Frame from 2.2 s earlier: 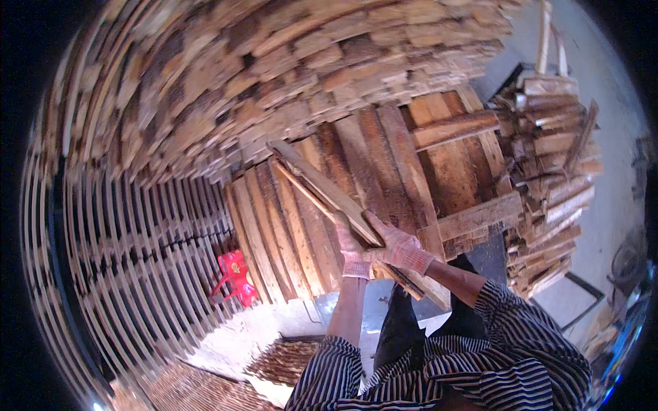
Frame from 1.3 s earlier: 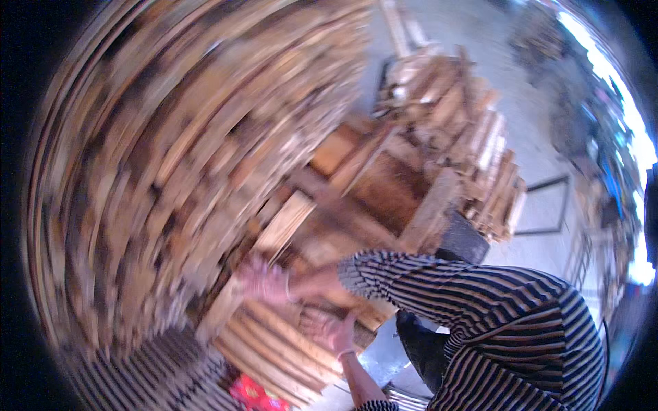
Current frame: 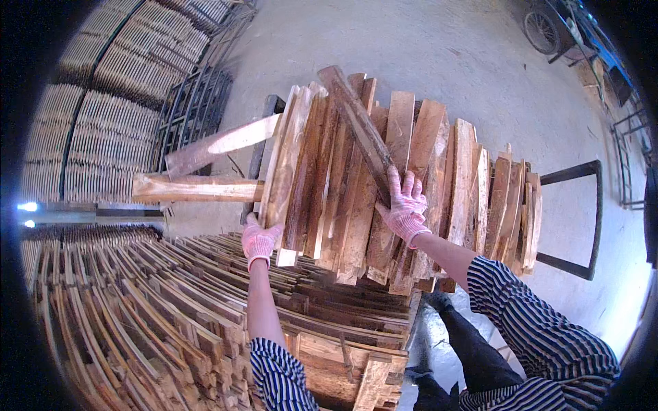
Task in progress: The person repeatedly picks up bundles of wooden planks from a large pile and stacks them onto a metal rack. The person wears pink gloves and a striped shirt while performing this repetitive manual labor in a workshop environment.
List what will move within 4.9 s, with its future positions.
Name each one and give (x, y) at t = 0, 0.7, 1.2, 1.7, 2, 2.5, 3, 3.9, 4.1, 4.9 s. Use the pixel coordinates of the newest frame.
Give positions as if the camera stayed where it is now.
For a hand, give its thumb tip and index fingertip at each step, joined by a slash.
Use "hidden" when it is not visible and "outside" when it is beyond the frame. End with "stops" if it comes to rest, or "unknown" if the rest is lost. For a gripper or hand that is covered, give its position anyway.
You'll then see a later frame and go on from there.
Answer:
dark brown plank: (360, 128) (405, 264) (341, 387) (301, 404) (310, 408) (310, 408) hidden hidden hidden hidden
pale smooth plank: (282, 159) (381, 263) (329, 401) outside outside (310, 393) (316, 395) stops
bundle of three tan planks: hidden hidden hidden hidden hidden (273, 210) (293, 166) (314, 344) (263, 410) outside
left hand: (281, 225)/(254, 218) (386, 285)/(384, 270) (321, 389)/(334, 370) outside (316, 410)/(312, 395) (304, 394)/(284, 392) (300, 230)/(273, 226) (367, 402)/(330, 401) outside outside
right hand: (382, 206)/(396, 166) (421, 329)/(415, 289) (367, 410)/(352, 375) outside/(310, 396) outside/(310, 401) (314, 401)/(308, 379) (411, 335)/(408, 314) (322, 350)/(326, 327) outside/(297, 384) outside

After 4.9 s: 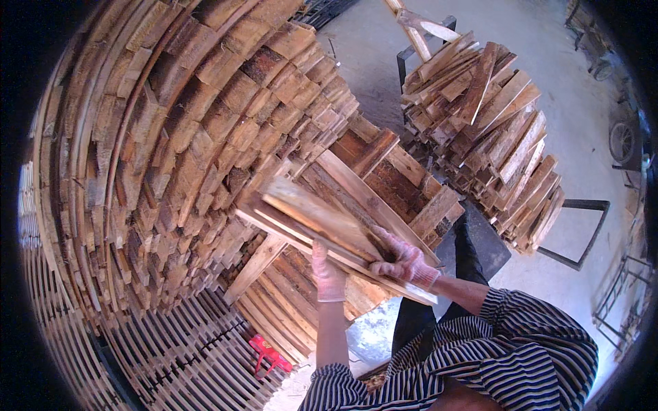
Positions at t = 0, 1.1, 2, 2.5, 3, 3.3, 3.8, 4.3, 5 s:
bundle of three tan planks: (329, 236) (369, 194) hidden hidden hidden hidden hidden hidden hidden
wide pale planks: (479, 82) (479, 82) (506, 81) (523, 106) (509, 101) (528, 121) (444, 155) (392, 179) (399, 180)
short wooden plank: hidden hidden (472, 108) (472, 108) (481, 116) (500, 131) (417, 133) (353, 222) (327, 249)
left hand: (314, 246)/(323, 229) (375, 233)/(344, 225) (503, 145)/(491, 125) (451, 115)/(435, 125) (479, 142)/(462, 137) (501, 157)/(494, 154) (437, 190)/(440, 181) (382, 250)/(382, 244) (354, 263)/(341, 268)
right hand: (372, 271)/(375, 229) (370, 203)/(374, 179) (492, 107)/(487, 112) (498, 127)/(510, 137) (489, 117)/(497, 123) (526, 155)/(519, 153) (482, 227)/(480, 178) (412, 200)/(409, 172) (407, 183)/(413, 157)

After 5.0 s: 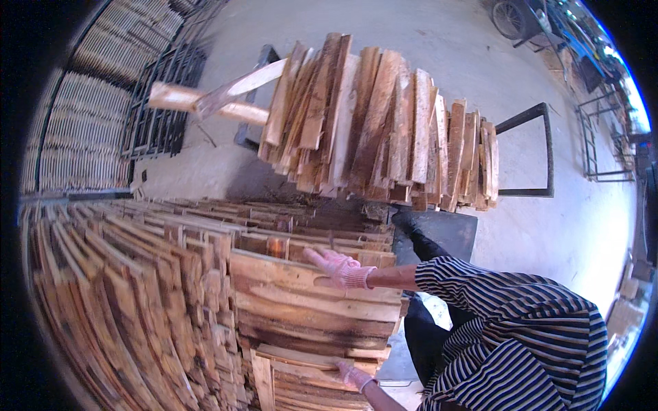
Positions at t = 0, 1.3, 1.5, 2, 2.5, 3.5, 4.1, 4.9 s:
short wooden plank: (303, 358) (302, 346) (301, 344) (301, 344) (293, 338) (408, 302) (422, 274) (447, 168)
bark-edged plank: hidden hidden hidden hidden hidden hidden (436, 127) (432, 108)
left hand: (331, 357)/(326, 361) (401, 156)/(408, 153) (353, 228)/(374, 212) (357, 301)/(310, 307) (318, 337)/(300, 349) (379, 312)/(344, 288) (386, 285)/(356, 270) (423, 197)/(414, 196)
right hand: (322, 276)/(311, 246) (463, 247)/(455, 212) (406, 259)/(391, 217) (305, 258)/(285, 245) (318, 310)/(298, 285) (396, 329)/(402, 309) (415, 291)/(419, 279) (412, 161)/(432, 160)

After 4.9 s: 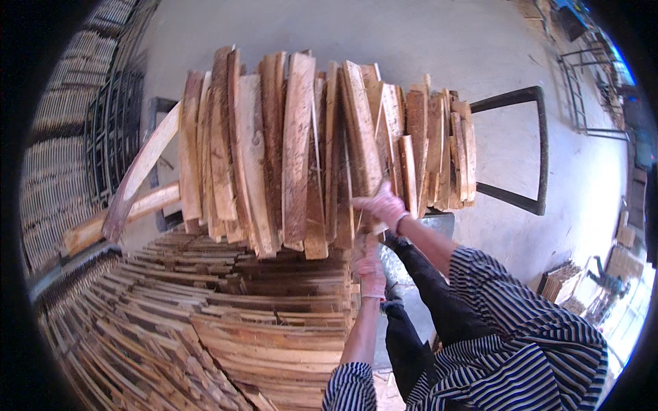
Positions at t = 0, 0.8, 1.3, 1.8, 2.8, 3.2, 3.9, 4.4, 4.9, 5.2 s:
bark-edged plank: (362, 144) (388, 176) (396, 190) (406, 272) hidden hidden outside outside outside (273, 379)
long pale plank: (297, 149) (311, 160) (330, 177) (358, 264) hidden hidden hidden outside outside outside
left hand: (373, 240)/(365, 234) (335, 240)/(293, 229) (377, 275)/(353, 251) (436, 331)/(425, 302) outside outside outside outside outside outside
right hand: (352, 203)/(384, 183) (402, 235)/(396, 227) (408, 267)/(400, 237) (389, 311)/(381, 293) outside outside outside outside outside/(253, 397) (285, 381)/(257, 377)

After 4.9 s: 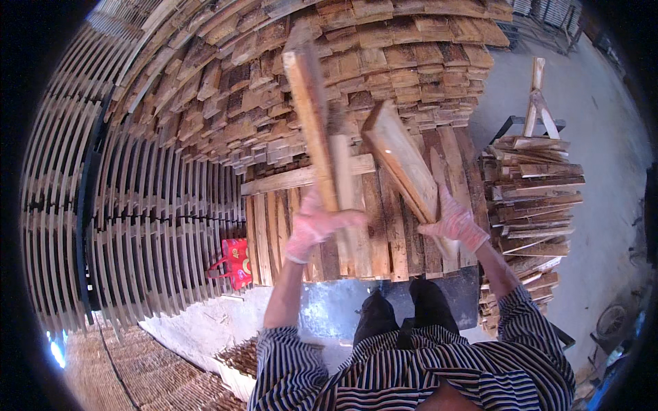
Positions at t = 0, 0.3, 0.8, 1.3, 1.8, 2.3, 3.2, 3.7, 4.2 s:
light tan plank: (302, 177) (302, 177) (302, 177) (325, 169) (317, 170) (311, 170) stops
bark-edged plank: (408, 177) (427, 201) (404, 184) (408, 168) (407, 170) (412, 164) stops
long pale plank: (314, 134) (347, 231) (338, 248) (338, 248) (338, 248) (332, 249) (313, 254) stops
narrow brown planks: hidden hidden hidden hidden hidden hidden (555, 233) (553, 237) (559, 252)
left hand: (361, 219)/(341, 181) (339, 253)/(328, 221) (308, 201)/(301, 180) (294, 189)/(296, 164) (301, 192)/(291, 169) (325, 258)/(327, 238) (413, 250)/(413, 225) (511, 248)/(511, 223) (525, 283)/(523, 270)
right hand: (421, 231)/(441, 183) (432, 214)/(426, 183) (415, 191)/(404, 170) (415, 174)/(397, 155) (418, 174)/(402, 153) (379, 256)/(368, 233) (447, 279)/(466, 267) (511, 296)/(520, 295) (551, 246)/(541, 253)

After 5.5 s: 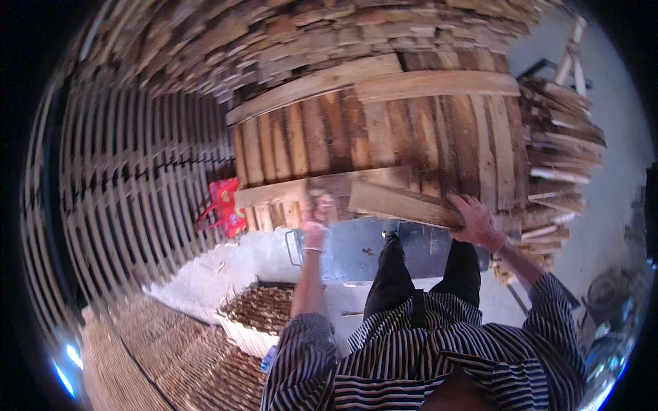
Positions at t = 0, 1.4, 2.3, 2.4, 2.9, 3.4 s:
narrow brown planks: (416, 209) (484, 184) stops
bundle of reddish planks: hidden (577, 155) (590, 158) (593, 164) (595, 177) (596, 216)
left hand: (330, 196)/(312, 174) (374, 160)/(359, 119) (545, 153)/(521, 149) (554, 171)/(532, 166) (563, 183)/(548, 175) (556, 215)/(546, 210)
right hand: (453, 234)/(450, 195) (435, 186)/(435, 173) (563, 151)/(563, 174) (566, 164)/(563, 180) (568, 188)/(561, 184) (561, 234)/(555, 224)

